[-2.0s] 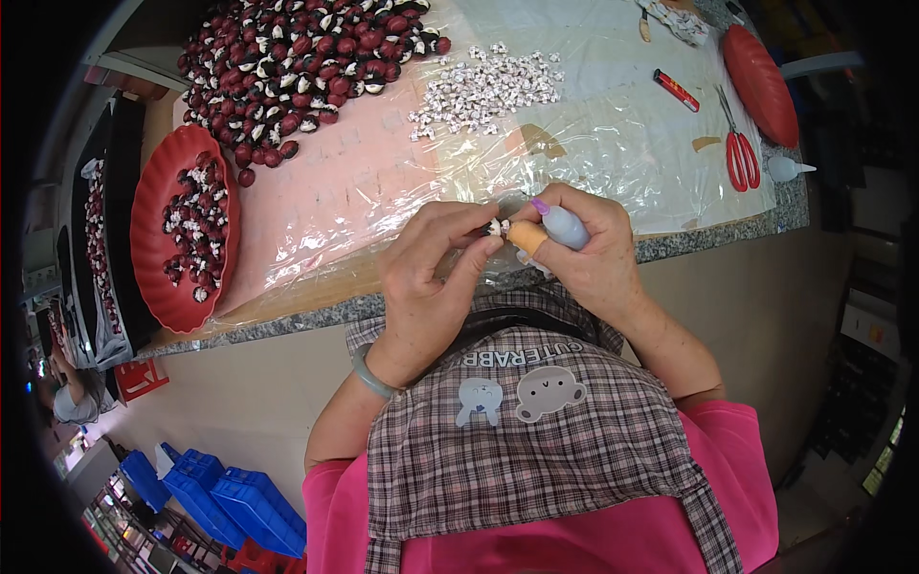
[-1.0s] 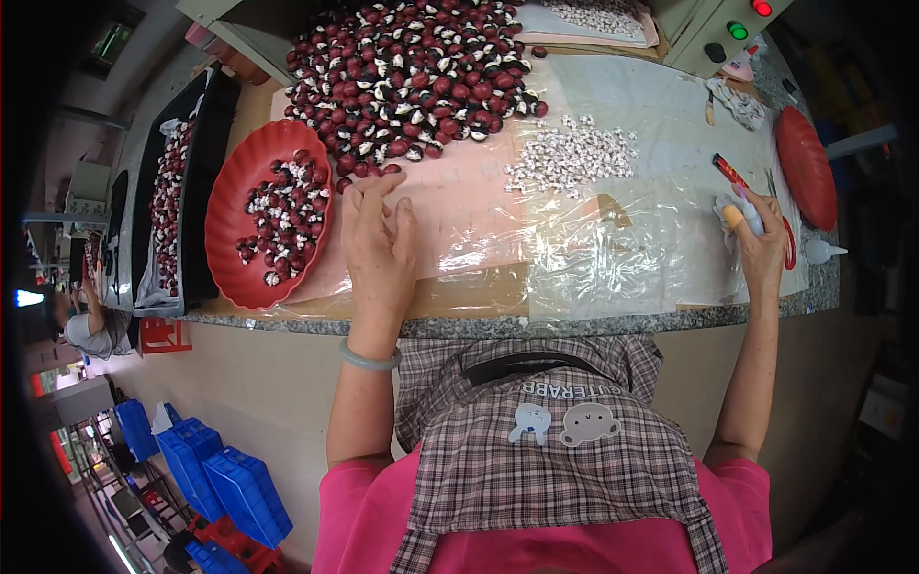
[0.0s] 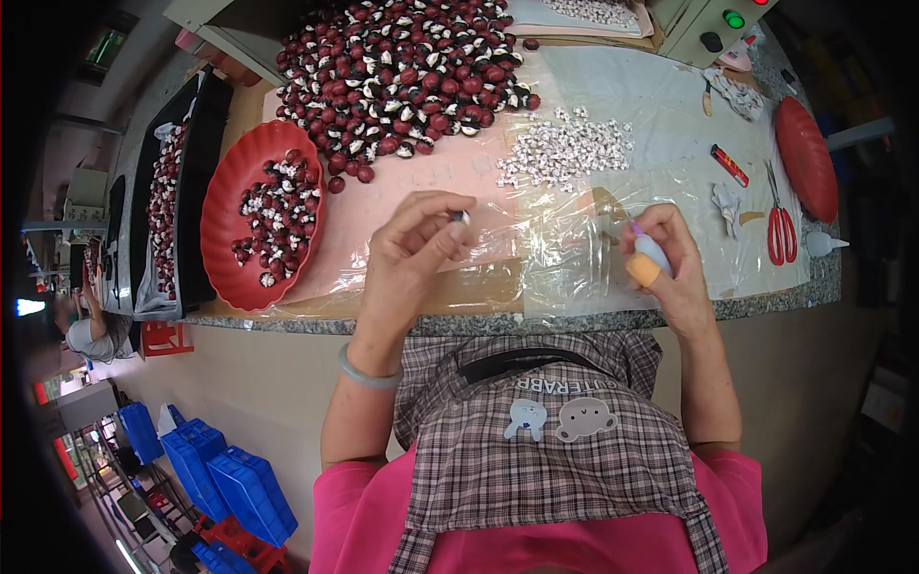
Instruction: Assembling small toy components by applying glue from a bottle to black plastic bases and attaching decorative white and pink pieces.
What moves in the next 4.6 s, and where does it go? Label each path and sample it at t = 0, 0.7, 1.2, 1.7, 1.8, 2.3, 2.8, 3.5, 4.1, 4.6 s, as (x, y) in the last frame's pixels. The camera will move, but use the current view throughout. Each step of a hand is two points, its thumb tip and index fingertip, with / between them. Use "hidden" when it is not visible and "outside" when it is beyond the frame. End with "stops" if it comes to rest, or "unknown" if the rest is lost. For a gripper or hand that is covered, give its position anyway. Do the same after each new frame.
glue bottle with purple nozzle: (650, 254) (634, 239) (632, 246) (619, 257) (617, 258) (610, 261) (616, 211) (533, 179) (539, 205) (593, 214)
black and red toy base: (459, 220) (511, 251) (515, 256) (520, 261) (520, 263) (523, 264) (481, 253) (452, 259) (453, 260) (498, 262)
left hand: (461, 228)/(467, 200) (500, 256)/(511, 227) (509, 267)/(520, 237) (514, 272)/(526, 241) (514, 274)/(526, 243) (516, 274)/(529, 247) (475, 261)/(486, 227) (446, 270)/(454, 237) (446, 271)/(457, 239) (493, 272)/(499, 243)
right hand: (628, 261)/(641, 228) (621, 252)/(636, 209) (634, 249)/(642, 188) (602, 270)/(625, 203) (599, 272)/(624, 204) (592, 275)/(617, 209) (606, 230)/(613, 189) (523, 189)/(523, 166) (540, 218)/(537, 193) (556, 231)/(552, 223)

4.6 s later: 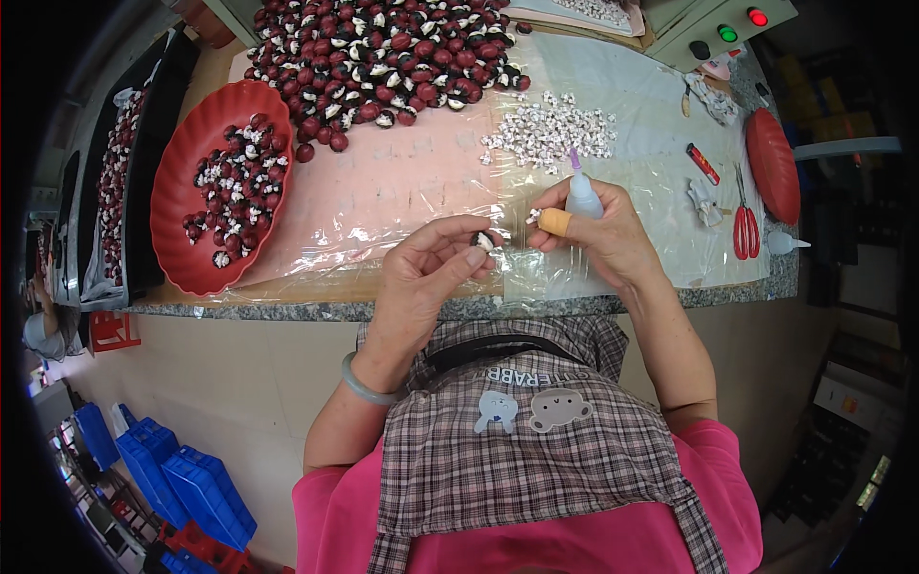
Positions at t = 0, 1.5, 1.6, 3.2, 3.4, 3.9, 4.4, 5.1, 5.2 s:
glue bottle with purple nozzle: (583, 198) (587, 247) (586, 247) (615, 242) (614, 244) (636, 207) (578, 176) (590, 230) (584, 236)
black and red toy base: hidden hidden hidden (510, 242) (510, 241) (499, 238) (492, 236) (508, 243) (509, 243)
black and red toy base: hidden (406, 117) (403, 118) (411, 159) stops
left hand: (479, 252)/(485, 222) (404, 138)/(405, 119) (405, 132)/(405, 113) (504, 250)/(513, 223) (503, 250)/(512, 223) (492, 243)/(506, 217) (482, 244)/(498, 215) (502, 252)/(514, 220) (508, 251)/(517, 218)
right hand: (545, 212)/(539, 204) (547, 254)/(549, 226) (546, 255)/(547, 227) (602, 252)/(624, 195) (597, 255)/(622, 197) (630, 226)/(635, 187) (564, 182)/(565, 161) (552, 238)/(541, 224) (548, 249)/(539, 230)

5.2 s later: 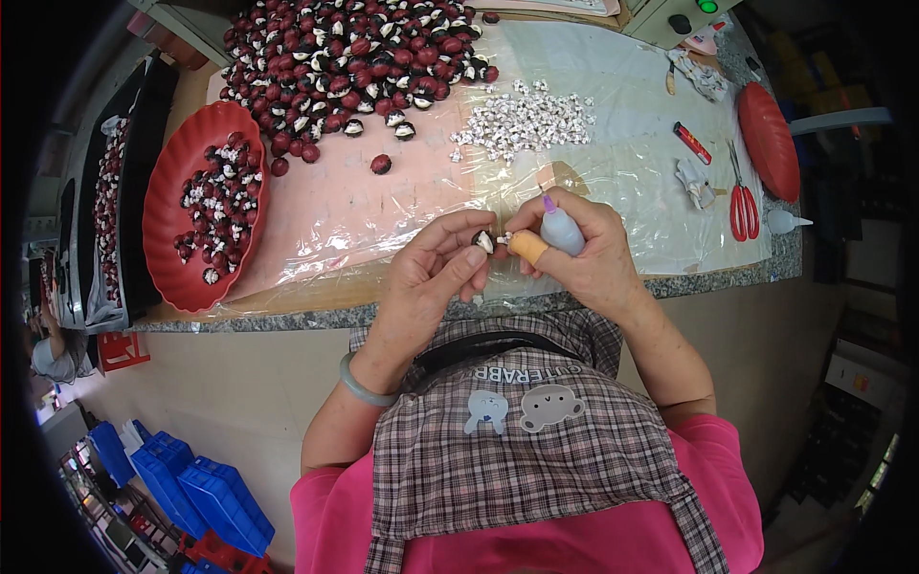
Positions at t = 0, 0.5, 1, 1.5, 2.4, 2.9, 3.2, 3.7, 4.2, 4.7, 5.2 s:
glue bottle with purple nozzle: (560, 230) (556, 242) (557, 261) (584, 233) (587, 227) (599, 234) (593, 237) (585, 246) (603, 232) (552, 160) (525, 179)
black and red toy base: (484, 241) (491, 245) (493, 249) (224, 201) hidden hidden hidden hidden hidden hidden hidden
black and red toy base: (381, 164) (381, 164) (381, 164) (381, 164) (457, 231) (475, 240) (477, 243) (478, 246) (469, 242) (444, 242) (437, 243)
left hand: (482, 250)/(491, 215) (490, 256)/(501, 228) (497, 262)/(505, 235) (230, 203)/(228, 178) (445, 235)/(458, 206) (464, 254)/(477, 219) (470, 256)/(481, 221) (472, 256)/(482, 223) (456, 244)/(468, 220) (432, 247)/(445, 218) (426, 249)/(439, 221)
right hand: (523, 245)/(513, 226) (518, 249)/(514, 236) (508, 261)/(514, 248) (533, 242)/(533, 207) (564, 243)/(572, 198) (584, 250)/(607, 178) (584, 247)/(603, 177) (561, 267)/(588, 198) (589, 243)/(607, 194) (531, 168)/(532, 148) (520, 186)/(520, 165)

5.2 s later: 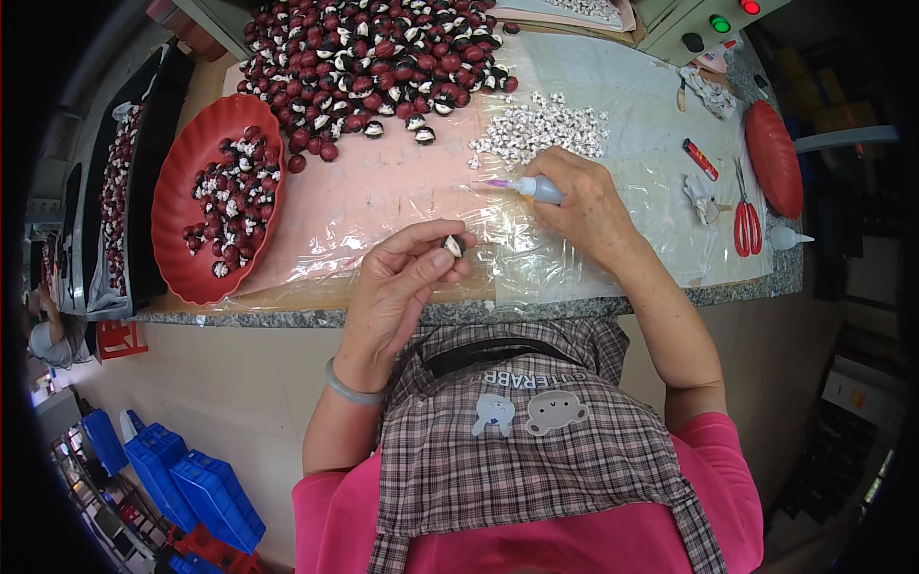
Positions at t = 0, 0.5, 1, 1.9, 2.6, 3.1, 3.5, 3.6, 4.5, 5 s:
glue bottle with purple nozzle: (540, 188) (560, 228) (547, 250) (582, 248) (604, 229) (608, 245) (601, 249) (601, 249) (595, 165) (592, 180)
black and red toy base: (454, 247) (483, 248) (490, 255) hidden hidden hidden hidden hidden hidden hidden
black and red toy base: (425, 135) (425, 135) (425, 135) (427, 139) (493, 240) (501, 249) (503, 251) (503, 250) (476, 241) (473, 241)
left hand: (443, 252)/(456, 225) (475, 258)/(483, 230) (488, 265)/(492, 238) (428, 148)/(421, 133) (486, 244)/(502, 219) (494, 257)/(507, 230) (495, 258)/(508, 231) (498, 259)/(509, 230) (463, 245)/(480, 221) (459, 244)/(479, 220)
right hand: (535, 195)/(536, 174) (523, 251)/(515, 236) (518, 260)/(511, 246) (545, 258)/(540, 233) (590, 242)/(596, 196) (593, 257)/(614, 197) (584, 263)/(604, 202) (583, 264)/(606, 201) (574, 173)/(576, 159) (568, 188)/(564, 167)

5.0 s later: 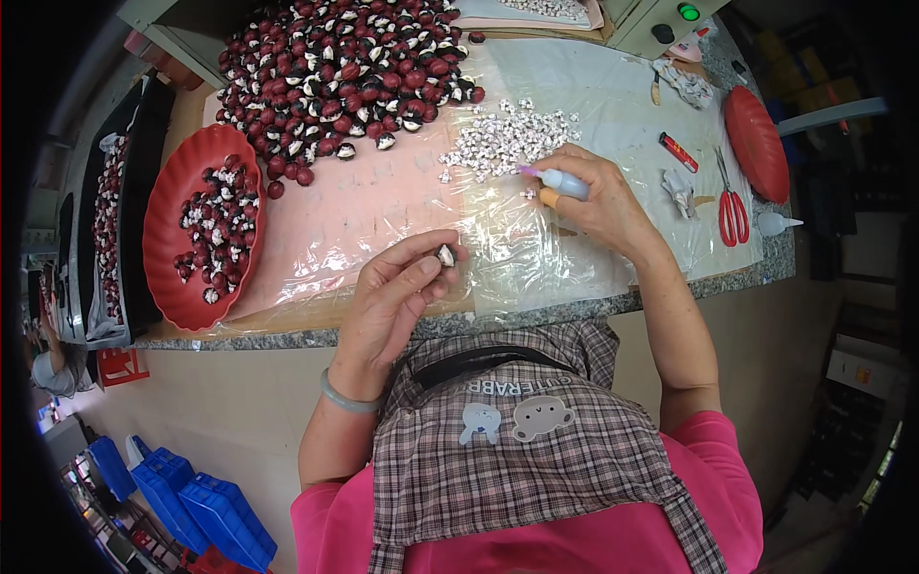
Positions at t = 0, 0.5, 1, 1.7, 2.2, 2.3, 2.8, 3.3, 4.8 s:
glue bottle with purple nozzle: (564, 184) (544, 197) (545, 187) (557, 227) (544, 258) (542, 262) (532, 257) (567, 253) (576, 251)
black and red toy base: (445, 255) (459, 255) (453, 255) (474, 258) (481, 263) (481, 265) (424, 249) hidden hidden
black and red toy base: (385, 142) (385, 142) (385, 142) (385, 142) (385, 142) (385, 142) (385, 142) (385, 142) (465, 260)
small white and pink decoration: hidden hidden hidden (507, 245) (488, 263) (487, 264) (437, 246) hidden hidden
left hand: (433, 260)/(452, 234) (451, 258)/(464, 231) (444, 260)/(460, 234) (471, 265)/(482, 236) (481, 276)/(487, 250) (481, 281)/(485, 254) (429, 258)/(432, 233) (348, 164)/(356, 139) (465, 266)/(470, 243)
right hand: (540, 194)/(536, 174) (535, 207)/(535, 184) (538, 200)/(530, 178) (524, 245)/(515, 231) (511, 270)/(505, 253) (508, 271)/(505, 255) (491, 267)/(486, 232) (525, 260)/(527, 232) (559, 265)/(576, 206)

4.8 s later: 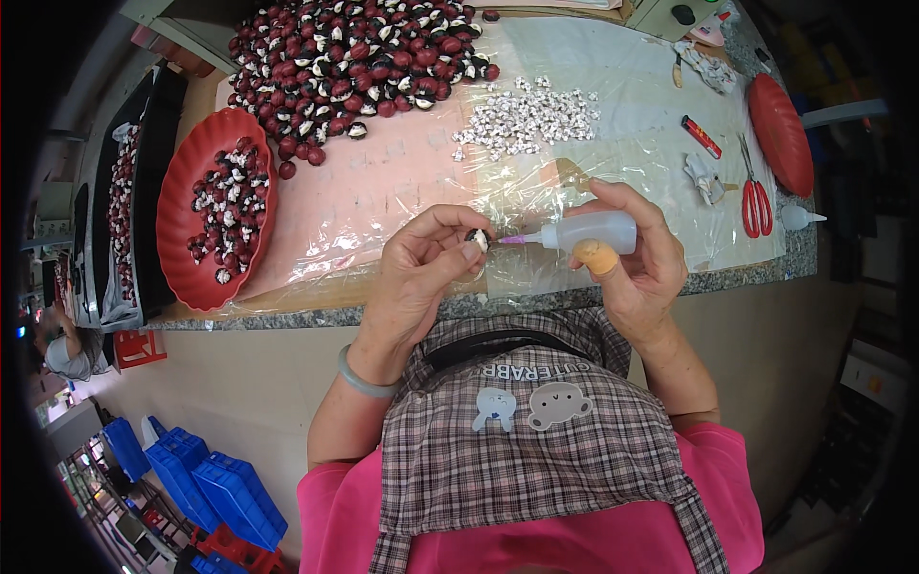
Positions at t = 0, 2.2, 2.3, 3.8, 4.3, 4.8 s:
glue bottle with purple nozzle: (592, 232) (573, 168) (572, 175) (570, 219) (572, 234) (578, 221)
black and red toy base: (477, 240) (462, 226) (463, 226) hidden hidden hidden
black and red toy base: hidden hidden hidden hidden (418, 88) (449, 192)
left hand: (477, 246)/(482, 223) (458, 234)/(471, 206) (460, 235)/(473, 206) (410, 164)/(419, 144) (410, 99)/(423, 79) (441, 197)/(457, 173)
right hand: (574, 247)/(592, 185) (542, 182)/(546, 170) (541, 190)/(544, 180) (533, 233)/(527, 214) (537, 245)/(533, 224) (566, 226)/(561, 197)

